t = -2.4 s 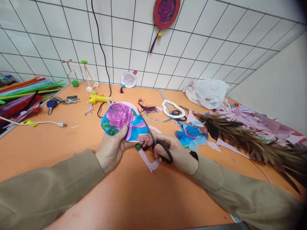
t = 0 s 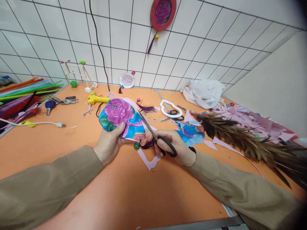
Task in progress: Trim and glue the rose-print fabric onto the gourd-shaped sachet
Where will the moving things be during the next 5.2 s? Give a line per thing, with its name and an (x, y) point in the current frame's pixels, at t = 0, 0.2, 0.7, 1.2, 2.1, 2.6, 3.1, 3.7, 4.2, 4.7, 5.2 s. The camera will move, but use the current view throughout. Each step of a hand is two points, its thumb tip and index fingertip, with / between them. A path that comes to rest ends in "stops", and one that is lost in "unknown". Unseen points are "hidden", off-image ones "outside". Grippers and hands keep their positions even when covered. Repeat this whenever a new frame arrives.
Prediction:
gourd-shaped sachet with rose-print fabric: (122, 119) (122, 119) (122, 119) (121, 118) (120, 118) (120, 117) (134, 127) (138, 131) (137, 132) stops
black-handled scissors: (155, 136) (155, 136) (155, 137) (155, 137) (157, 134) (158, 131) (161, 131) stops
left hand: (129, 121)/(127, 112) (129, 121)/(127, 114) (129, 121)/(127, 114) (129, 121)/(125, 112) (127, 119)/(125, 116) (127, 120)/(124, 116) (137, 128)/(136, 117) (140, 133)/(141, 127) (132, 124)/(134, 127) (132, 124)/(130, 133) (133, 124)/(133, 129)
right hand: (155, 140)/(149, 143) (155, 141)/(149, 144) (155, 141)/(149, 144) (154, 141)/(150, 144) (159, 141)/(152, 139) (155, 136)/(153, 133) (163, 134)/(163, 131) (152, 116)/(151, 122) (140, 115)/(145, 121) (140, 117)/(143, 121) (140, 118)/(143, 122)

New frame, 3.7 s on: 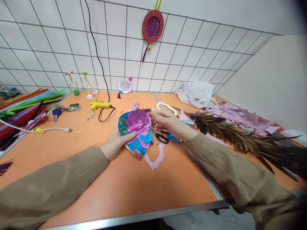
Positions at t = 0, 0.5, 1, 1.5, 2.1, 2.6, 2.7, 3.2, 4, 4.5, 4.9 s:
gourd-shaped sachet with rose-print fabric: (137, 130) (136, 132) (136, 133) (136, 133) (135, 132) (133, 128) (133, 127) (134, 128) (134, 135) (133, 135) (124, 127)
left hand: (138, 132)/(139, 128) (132, 124)/(133, 127) (131, 124)/(130, 133) (132, 125)/(133, 130) (133, 125)/(134, 129) (133, 123)/(132, 123) (134, 124)/(134, 123) (135, 126)/(134, 123) (132, 124)/(131, 128) (131, 123)/(129, 127) (120, 118)/(122, 118)
right hand: (148, 117)/(148, 122) (138, 117)/(142, 121) (138, 119)/(141, 122) (138, 119)/(141, 123) (137, 120)/(140, 123) (137, 123)/(139, 125) (137, 123)/(140, 125) (139, 122)/(141, 124) (137, 125)/(137, 127) (139, 121)/(142, 128) (139, 124)/(134, 135)

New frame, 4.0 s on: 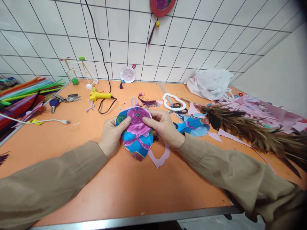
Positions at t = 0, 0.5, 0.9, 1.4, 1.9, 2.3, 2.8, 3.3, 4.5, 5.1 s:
gourd-shaped sachet with rose-print fabric: (136, 130) (135, 130) (125, 120) (126, 115) (131, 121) (132, 122) (132, 122) (133, 116) (134, 105) (126, 102)
left hand: (134, 118)/(133, 121) (133, 116)/(131, 121) (121, 110)/(123, 110) (121, 104)/(120, 110) (126, 111)/(122, 122) (127, 111)/(125, 121) (129, 109)/(126, 118) (130, 108)/(130, 114) (136, 105)/(135, 104) (128, 102)/(125, 102)
right hand: (140, 118)/(141, 121) (142, 114)/(146, 122) (143, 118)/(136, 130) (133, 132)/(130, 137) (141, 109)/(140, 119) (139, 113)/(143, 121) (139, 111)/(141, 121) (142, 106)/(146, 117) (141, 110)/(150, 117) (166, 120)/(164, 121)

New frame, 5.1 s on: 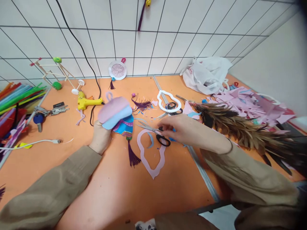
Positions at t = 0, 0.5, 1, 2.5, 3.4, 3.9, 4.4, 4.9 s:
gourd-shaped sachet with rose-print fabric: (118, 116) (114, 113) (112, 113) (115, 113) stops
black-handled scissors: (157, 132) (156, 130) (156, 127) (145, 137) (144, 140) stops
left hand: (120, 118)/(118, 116) (118, 115)/(113, 111) (117, 113)/(113, 111) (118, 114)/(117, 112) stops

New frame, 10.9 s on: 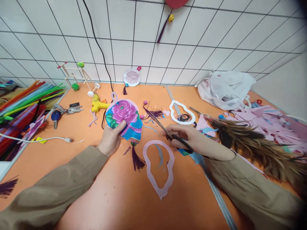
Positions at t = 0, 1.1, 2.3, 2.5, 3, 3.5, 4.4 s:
black-handled scissors: (168, 133) (158, 138) (157, 137) (157, 138) (156, 135) stops
left hand: (128, 120)/(124, 115) (131, 119)/(128, 118) stops
right hand: (167, 144)/(165, 140) (154, 147)/(153, 143) (158, 147)/(151, 142) (161, 145)/(150, 142) (160, 142)/(151, 143) (158, 141)/(151, 142) (156, 142)/(152, 143)

